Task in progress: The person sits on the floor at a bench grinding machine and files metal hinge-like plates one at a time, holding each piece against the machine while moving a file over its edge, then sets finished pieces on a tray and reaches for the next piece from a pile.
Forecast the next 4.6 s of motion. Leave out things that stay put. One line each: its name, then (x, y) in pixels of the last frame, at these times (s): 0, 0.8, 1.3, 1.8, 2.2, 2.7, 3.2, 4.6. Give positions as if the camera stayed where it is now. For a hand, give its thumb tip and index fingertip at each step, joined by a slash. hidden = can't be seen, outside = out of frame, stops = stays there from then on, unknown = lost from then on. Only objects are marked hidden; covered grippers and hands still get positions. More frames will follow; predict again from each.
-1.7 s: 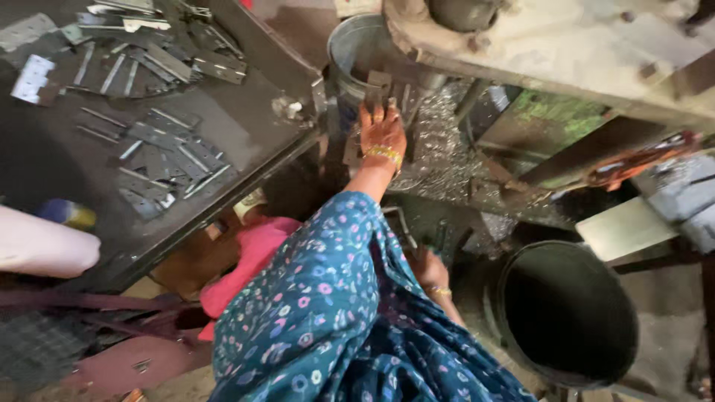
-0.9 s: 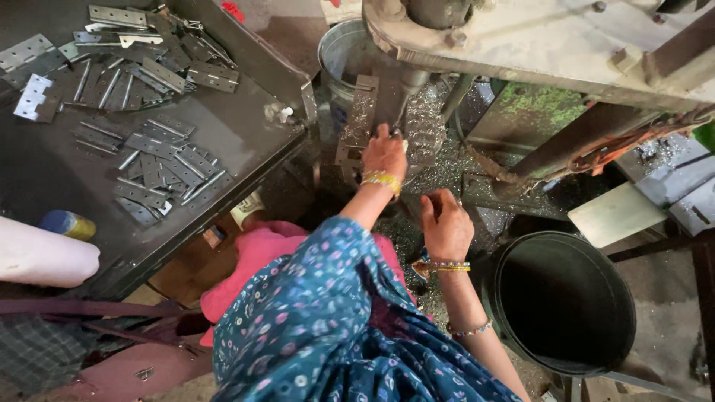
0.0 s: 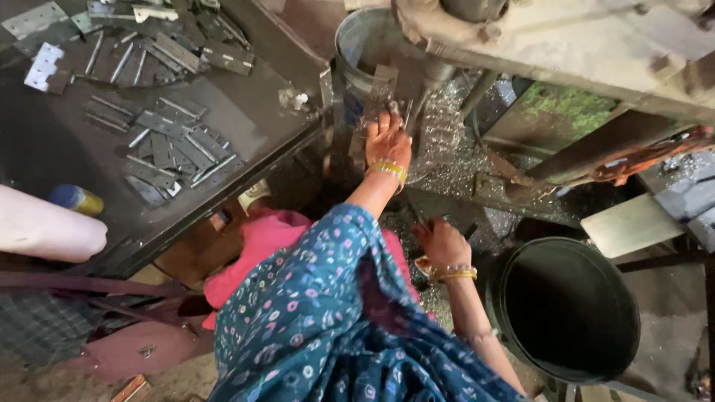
bent metal lever handle: (413, 212) (413, 217) (417, 213) (422, 215) (422, 215) (422, 215) (414, 213) (411, 226)
steel hinge plate: (402, 109) (405, 101) (406, 99) (408, 97) (408, 97) (408, 97) (408, 97) (409, 85)
steel hinge plate: (209, 143) (209, 143) (219, 134) (228, 125) (235, 119) (268, 122) (391, 125) (405, 108)
left hand: (405, 138)/(397, 126) (400, 130)/(397, 119) (387, 136)/(387, 124) (235, 130)/(230, 128) (257, 129)/(233, 105) (252, 122)/(253, 120) (395, 140)/(389, 132) (403, 130)/(399, 116)
right hand: (415, 236)/(429, 240) (414, 240)/(428, 238) (423, 246)/(433, 236) (446, 200)/(452, 197) (441, 207)/(446, 204) (435, 210)/(443, 210) (432, 213)/(439, 211) (411, 243)/(423, 244)

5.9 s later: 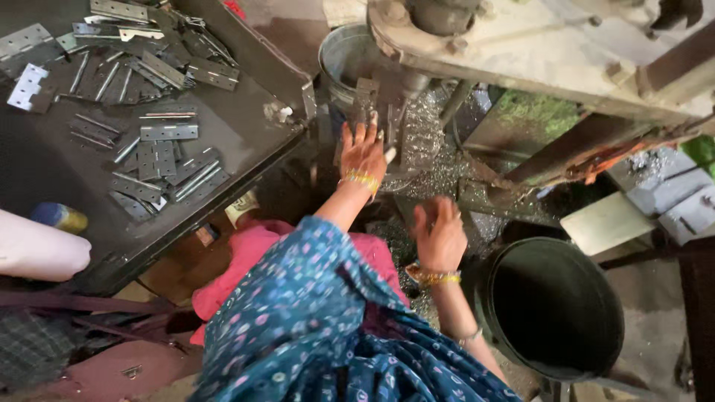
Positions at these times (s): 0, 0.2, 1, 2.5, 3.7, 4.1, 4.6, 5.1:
bent metal lever handle: (400, 212) (400, 212) (400, 212) (398, 219) (400, 227) (399, 226) (400, 221) (403, 221)
left hand: (388, 152)/(378, 138) (374, 174)/(378, 166) (396, 117)/(387, 108) (389, 147)/(381, 139) (378, 146)/(378, 139) (382, 138)/(379, 127) stops
right hand: (420, 208)/(437, 202) (419, 194)/(428, 192) (422, 199)/(429, 201) (403, 235)/(421, 232) (398, 243)/(412, 248) (400, 244)/(414, 248) (403, 241)/(418, 244) (404, 240)/(417, 243)

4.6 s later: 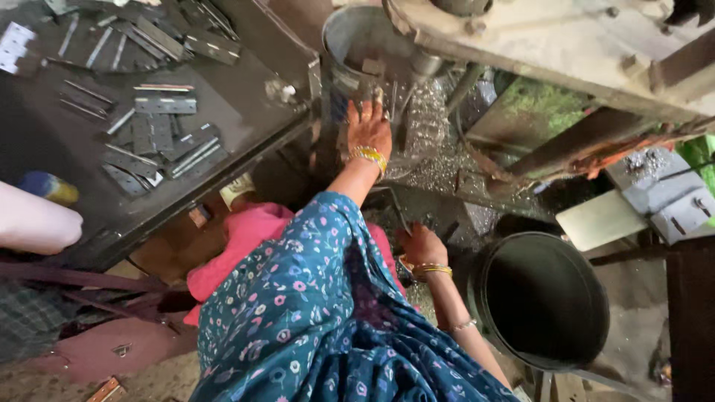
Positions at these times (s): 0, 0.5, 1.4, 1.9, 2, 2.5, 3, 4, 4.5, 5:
bent metal lever handle: (398, 210) (400, 210) (399, 214) (403, 196) (403, 196) (403, 196) (403, 196) (403, 196) (404, 208) (403, 205)
steel hinge plate: hidden hidden hidden hidden hidden (256, 124) (255, 116) (372, 128) (376, 120) (381, 117)
left hand: (384, 127)/(381, 120) (385, 128)/(381, 117) (382, 114)/(375, 98) (196, 137)/(148, 133) (214, 134)/(179, 123) (268, 120)/(254, 112) (271, 115)/(267, 116) (357, 124)/(355, 108) (390, 147)/(382, 140) (388, 142)/(383, 139)
right hand: (399, 230)/(413, 234) (400, 230)/(412, 233) (399, 246)/(401, 241) (432, 198)/(441, 203) (432, 200)/(441, 205) (430, 199)/(443, 201) (422, 200)/(436, 201) (409, 209)/(422, 211) (400, 221)/(411, 222) (409, 231)/(410, 230)

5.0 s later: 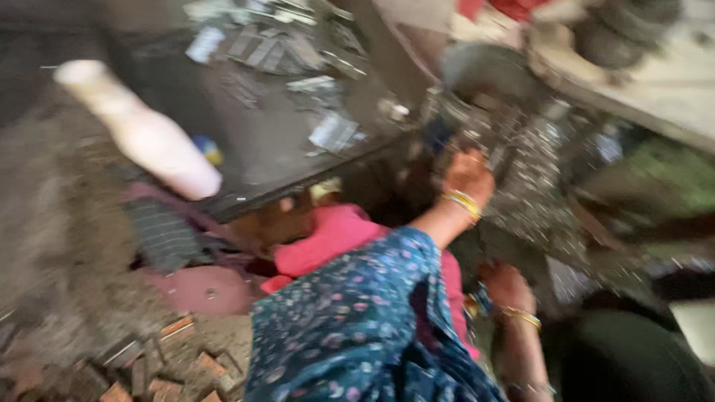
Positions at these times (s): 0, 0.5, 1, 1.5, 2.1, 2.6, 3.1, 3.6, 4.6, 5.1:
bent metal lever handle: (484, 242) (484, 239) (480, 248) (473, 248) (475, 246) (470, 250) (470, 253) (468, 257) (482, 236) (470, 254)
steel hinge plate: (479, 151) (485, 150) (481, 145) (481, 149) (485, 146) (496, 137) (501, 129) (504, 128) hidden hidden
left hand: (481, 177)/(475, 173) (490, 178)/(484, 176) (486, 174)/(483, 163) (477, 174)/(478, 163) (473, 173)/(477, 161) (482, 162)/(482, 149) (488, 156)/(491, 137) (490, 157)/(492, 140) (489, 179)/(481, 177) (494, 176)/(480, 162)
right hand: (479, 272)/(481, 272) (484, 256)/(500, 268) (474, 266)/(485, 276) (468, 267)/(481, 272) (464, 266)/(477, 279) (467, 272)/(479, 283) (465, 273)/(476, 276) (462, 276)/(473, 282) (506, 229)/(511, 234) (468, 268)/(480, 270)

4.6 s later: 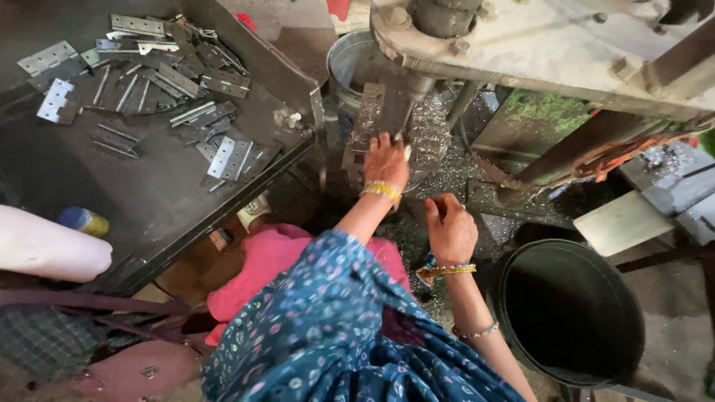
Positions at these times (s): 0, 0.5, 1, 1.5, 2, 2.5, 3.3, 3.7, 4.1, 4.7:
bent metal lever handle: (411, 212) (410, 231) (410, 231) (410, 228) (413, 228) (417, 219) (422, 215) stops
steel hinge plate: (229, 159) (229, 159) (229, 159) (229, 159) (229, 159) (229, 159) (244, 151) (240, 151) (234, 154) (239, 163)
left hand: (403, 157)/(396, 157) (407, 153)/(392, 143) (399, 161)/(390, 143) (397, 148)/(394, 137) (398, 142)/(394, 129) (397, 137)/(393, 127) (239, 142)/(230, 136) (248, 151)/(232, 143) (244, 151)/(243, 147) (236, 160)/(239, 151)
right hand: (429, 200)/(435, 202) (413, 244)/(424, 242) (408, 251)/(421, 254) (408, 250)/(423, 253) (412, 257)/(416, 260) (422, 238)/(434, 243) (448, 189)/(458, 194) (448, 192)/(456, 198) (446, 196)/(454, 200) (439, 206)/(445, 208)

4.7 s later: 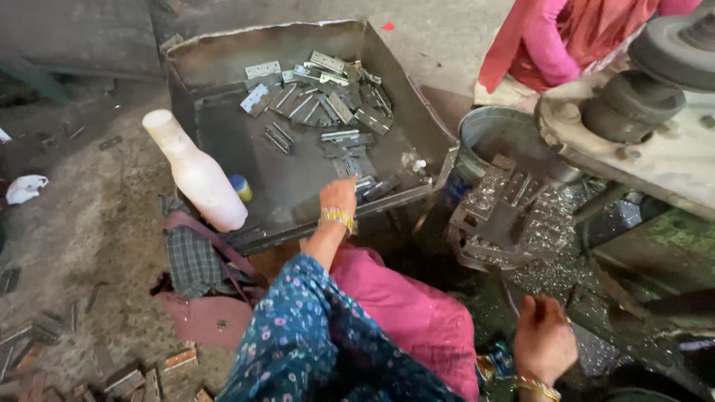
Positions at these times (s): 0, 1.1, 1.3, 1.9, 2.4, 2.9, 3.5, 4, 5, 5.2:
bent metal lever handle: (511, 296) (497, 303) (485, 316) (485, 314) (491, 314) (493, 315) (494, 311) (500, 290) (483, 318) (495, 310)
steel hinge plate: (357, 185) (510, 207) (505, 206) (503, 199) hidden hidden hidden hidden hidden hidden
left hand: (351, 182)/(355, 175) (511, 236)/(501, 222) (505, 236)/(496, 219) (495, 228)/(496, 214) (506, 220)/(506, 205) (510, 209)/(513, 192) (505, 216)/(509, 199) (511, 226)/(514, 211) (501, 234)/(494, 212) (508, 234)/(500, 215)
right hand: (531, 299)/(537, 303) (488, 318)/(511, 317) (476, 334)/(483, 343) (473, 333)/(484, 347) (480, 343)/(496, 352) (488, 335)/(504, 346) (489, 331)/(505, 334) (523, 288)/(530, 293) (468, 337)/(480, 353) (487, 332)/(503, 348)

